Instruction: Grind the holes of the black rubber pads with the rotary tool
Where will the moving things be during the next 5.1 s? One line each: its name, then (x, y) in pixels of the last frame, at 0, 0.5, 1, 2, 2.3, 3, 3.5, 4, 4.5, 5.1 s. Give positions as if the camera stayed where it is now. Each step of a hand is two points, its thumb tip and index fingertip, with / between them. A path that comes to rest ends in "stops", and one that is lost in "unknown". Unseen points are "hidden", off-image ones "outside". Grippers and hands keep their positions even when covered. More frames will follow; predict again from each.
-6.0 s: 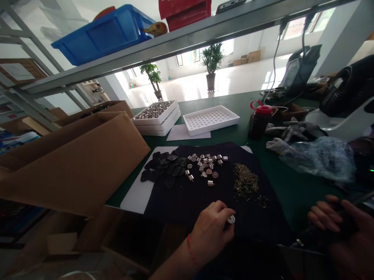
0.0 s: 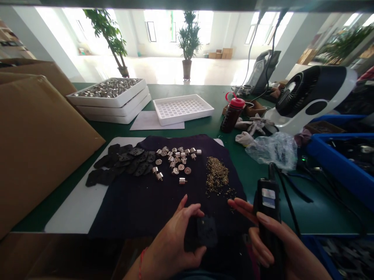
black corded rotary tool: (269, 229) (251, 224) (255, 225) (282, 234) (269, 232) (277, 234) (285, 234) (349, 241) (329, 231) (320, 227)
right hand: (253, 207)/(232, 202) (238, 204)/(221, 200) (240, 209)/(220, 202) (265, 220)/(239, 210) (253, 219)/(233, 209) (257, 219)/(239, 210) (264, 216)/(244, 208) (346, 211)/(332, 203) (309, 201)/(315, 203) (305, 205)/(312, 202)

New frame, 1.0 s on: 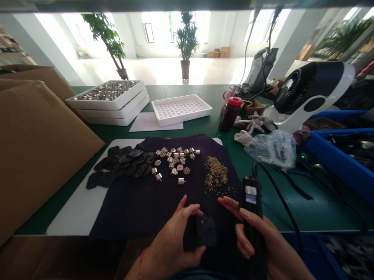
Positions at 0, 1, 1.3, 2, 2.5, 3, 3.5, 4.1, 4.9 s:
black corded rotary tool: (254, 224) (281, 232) (268, 230) (276, 232) (284, 232) (345, 238) (325, 227) (317, 224) (262, 212)
left hand: (193, 242)/(200, 207) (193, 242)/(200, 207) (193, 242)/(198, 207) (193, 242)/(198, 207) (193, 242)/(198, 207) (192, 242)/(199, 207) (192, 243)/(200, 208) (194, 243)/(200, 207) (205, 247)/(201, 207)
right hand: (238, 208)/(219, 202) (263, 218)/(239, 209) (251, 217)/(232, 208) (256, 218)/(238, 208) (262, 214)/(243, 207) (341, 207)/(329, 200) (305, 198)/(311, 200) (301, 203)/(308, 199) (252, 194)/(257, 187)

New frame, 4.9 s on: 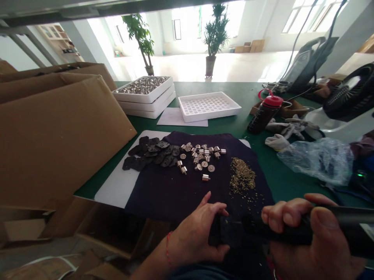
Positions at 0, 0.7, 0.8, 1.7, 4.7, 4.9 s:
black corded rotary tool: (318, 227) (305, 226) (302, 226) (363, 258) (299, 244) (293, 237)
left hand: (226, 247)/(228, 207) (227, 249)/(229, 209) (228, 250)/(229, 209) (224, 245)/(229, 211) (235, 256)/(230, 215) (235, 256)/(231, 216)
right hand: (308, 204)/(308, 199) (275, 201)/(289, 207) (265, 200)/(280, 209) outside (285, 226)/(297, 232) (259, 210)/(276, 222)

